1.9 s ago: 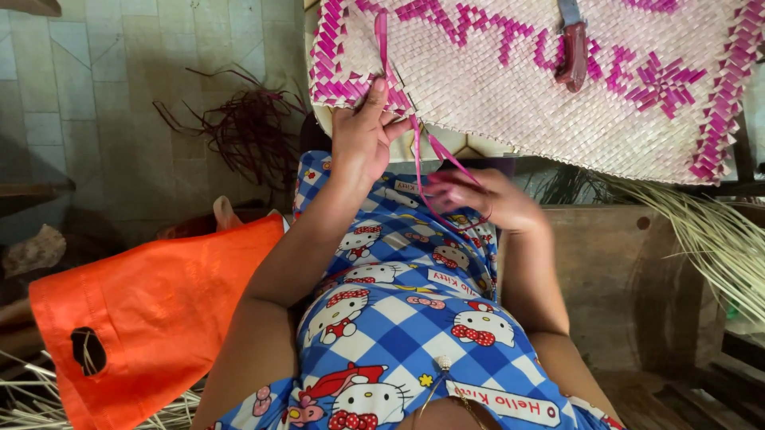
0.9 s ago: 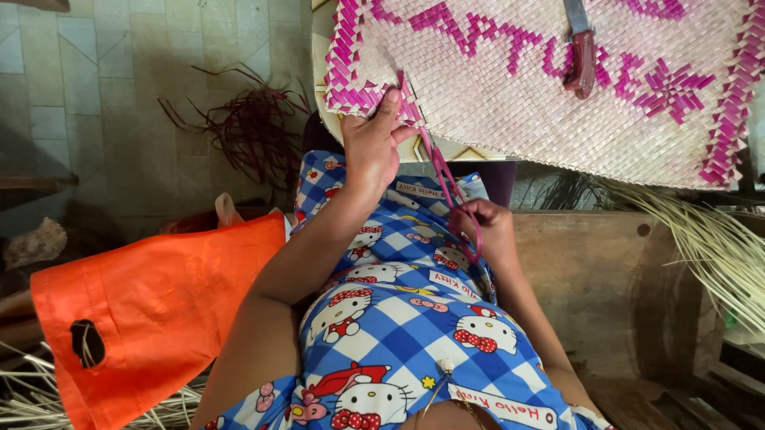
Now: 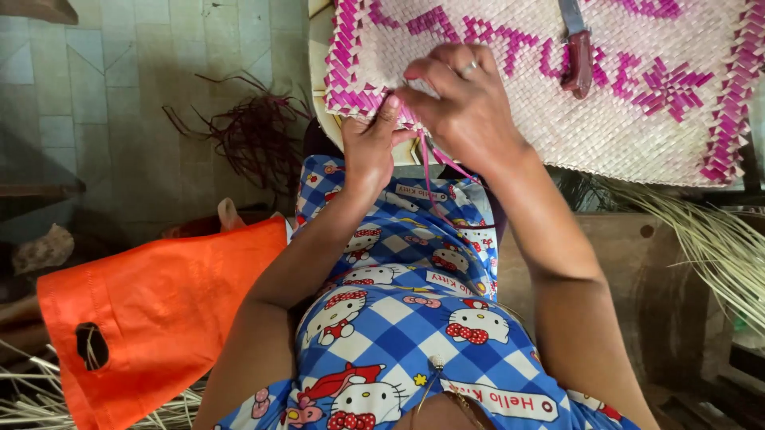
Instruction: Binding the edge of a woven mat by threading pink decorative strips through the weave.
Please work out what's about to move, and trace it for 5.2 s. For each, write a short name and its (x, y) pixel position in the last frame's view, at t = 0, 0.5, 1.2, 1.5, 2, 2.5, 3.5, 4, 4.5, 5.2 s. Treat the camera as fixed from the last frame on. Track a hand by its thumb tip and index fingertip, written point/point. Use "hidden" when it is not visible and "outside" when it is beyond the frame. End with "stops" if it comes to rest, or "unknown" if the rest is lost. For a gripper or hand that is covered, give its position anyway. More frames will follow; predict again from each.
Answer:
woven mat with pink lettering: (540, 79) (542, 80) (541, 75) (535, 78) (523, 76) (521, 78) (529, 79) (531, 77) (532, 80) (541, 82)
long pink decorative strip: (426, 161) (426, 152) (427, 143) (423, 145) (406, 126) (405, 150) (403, 138) (408, 143) (413, 143) (415, 146)
left hand: (392, 104)/(402, 100) (408, 107)/(409, 106) (405, 93)/(409, 93) (397, 81)/(403, 79) (387, 79)/(383, 78) (372, 83)/(370, 87) (382, 84)/(384, 83) (381, 84)/(384, 88) (385, 89)/(387, 88) (389, 78)/(387, 74)
right hand: (396, 100)/(402, 91) (408, 71)/(406, 72) (410, 61)/(410, 56) (454, 120)/(446, 124) (412, 143)/(407, 151) (416, 184)/(415, 190) (411, 168)/(408, 173) (420, 179)/(422, 185) (424, 177)/(421, 181) (428, 184)/(424, 188)

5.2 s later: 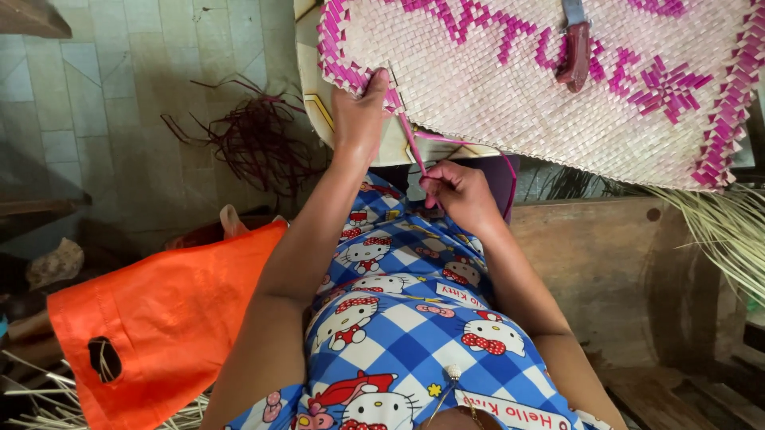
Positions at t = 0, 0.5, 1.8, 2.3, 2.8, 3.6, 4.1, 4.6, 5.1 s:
woven mat with pink lettering: (540, 75) (545, 75) (546, 76) (542, 77) (527, 76) (585, 78) (498, 80) (515, 84) (554, 84)
long pink decorative strip: (414, 146) (411, 145) (409, 136) (413, 134) (415, 134) hidden hidden (396, 59) (397, 59)
thin metal needle: (396, 81) (396, 81) (399, 52) (393, 15) hidden hidden hidden hidden (415, 64)
left hand: (384, 77)/(381, 73) (393, 71)/(391, 64) (389, 65)/(406, 72) (394, 67)/(408, 84) (401, 72)/(410, 78) (401, 63)/(404, 83) (398, 88)/(402, 101) (403, 104)/(400, 95) (399, 97)/(403, 103)
right hand: (428, 184)/(424, 189) (453, 105)/(448, 95) (393, 2)/(392, 6) outside (423, 33)/(425, 40) unknown

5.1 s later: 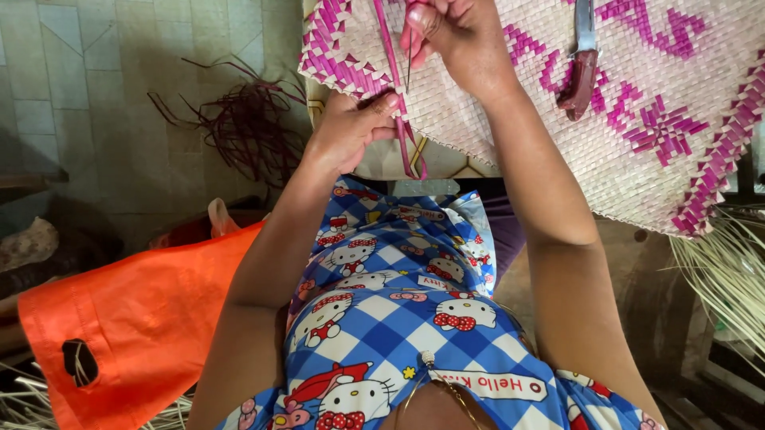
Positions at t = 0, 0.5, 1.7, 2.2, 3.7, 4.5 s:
thin metal needle: (409, 69) (406, 64) (407, 83) (406, 86) (402, 93) (415, 95)
left hand: (392, 101)/(397, 106) (399, 115)/(400, 116) (399, 116)/(399, 107) (400, 115)/(399, 103) (394, 97)/(394, 103) (399, 103)/(403, 109)
right hand: (411, 12)/(407, 27) (404, 7)/(401, 25) (395, 33)/(394, 45) (391, 42)/(392, 44) (394, 135)/(406, 123) (418, 114)/(410, 111)

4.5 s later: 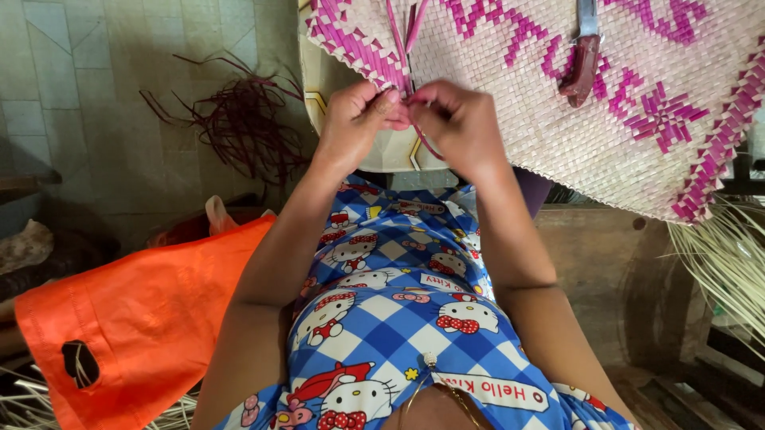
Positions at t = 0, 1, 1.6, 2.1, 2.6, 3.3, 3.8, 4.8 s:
woven mat with pink lettering: (547, 84) (571, 94) (560, 92) (558, 90) (578, 90) (543, 83) (540, 84) (555, 89)
long pink decorative strip: (400, 48) (406, 55) (405, 63) hidden hidden (424, 47) (430, 56) (401, 55)
left hand: (396, 98)/(400, 104) (400, 116)/(404, 113) (403, 118)/(406, 115) (396, 109)/(399, 110) (398, 101)/(401, 104) (395, 104)/(403, 107) (397, 109)/(399, 109) (400, 118)/(401, 117)
right hand: (416, 108)/(408, 106) (424, 9)/(418, 13) (407, 34)/(396, 14) unknown

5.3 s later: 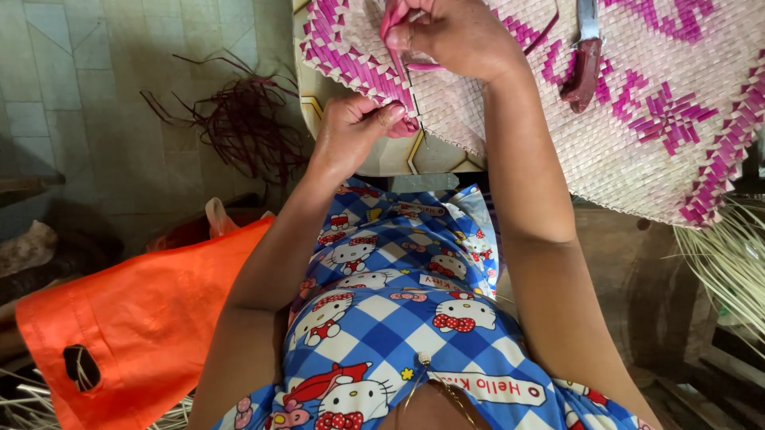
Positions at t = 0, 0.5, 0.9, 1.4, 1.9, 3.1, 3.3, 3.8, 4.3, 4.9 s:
long pink decorative strip: (397, 60) (391, 56) (420, 59) (392, 54) (401, 68) (388, 58) (388, 52) (418, 57) (415, 58) (402, 51)
right hand: (390, 39)/(385, 31) (409, 61)/(417, 58) (403, 114)/(411, 105) (411, 116)/(413, 110) (393, 34)/(399, 36) (378, 16)/(382, 31) (378, 8)/(382, 12) (425, 118)/(428, 132) (440, 88)/(436, 91) (409, 73)/(408, 66)

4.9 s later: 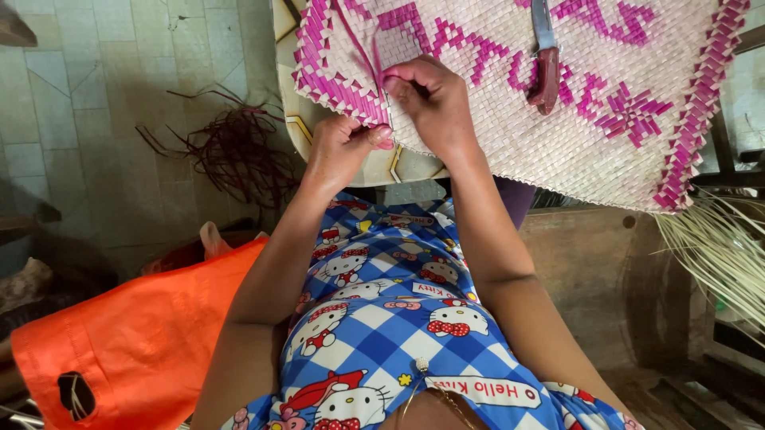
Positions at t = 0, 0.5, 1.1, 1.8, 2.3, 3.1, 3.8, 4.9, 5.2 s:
woven mat with pink lettering: (514, 91) (512, 90) (514, 89) (510, 91) (510, 87) (507, 88) (509, 88) (500, 88) (492, 86)
long pink decorative strip: (378, 66) (373, 70) (383, 74) (378, 74) (378, 71) (376, 74) (384, 67) (363, 73) (358, 78)
thin metal needle: (388, 116) (388, 116) (388, 116) (388, 116) (378, 111) (380, 132) (389, 134) (381, 144) (385, 177)
left hand: (387, 137)/(384, 136) (384, 136)/(375, 141) (390, 133)/(378, 144) (360, 105)/(361, 129) (354, 102)/(357, 129) (381, 119)/(378, 109) (392, 129)/(394, 131) (369, 104)/(369, 114) (360, 99)/(364, 107)
right hand: (386, 85)/(384, 79) (382, 96)/(381, 87) (401, 132)/(417, 160) (557, 100)/(566, 89) (396, 144)/(400, 142) (395, 156)/(396, 170) (383, 91)/(384, 83) (391, 160)/(385, 162) (394, 204)/(392, 207)

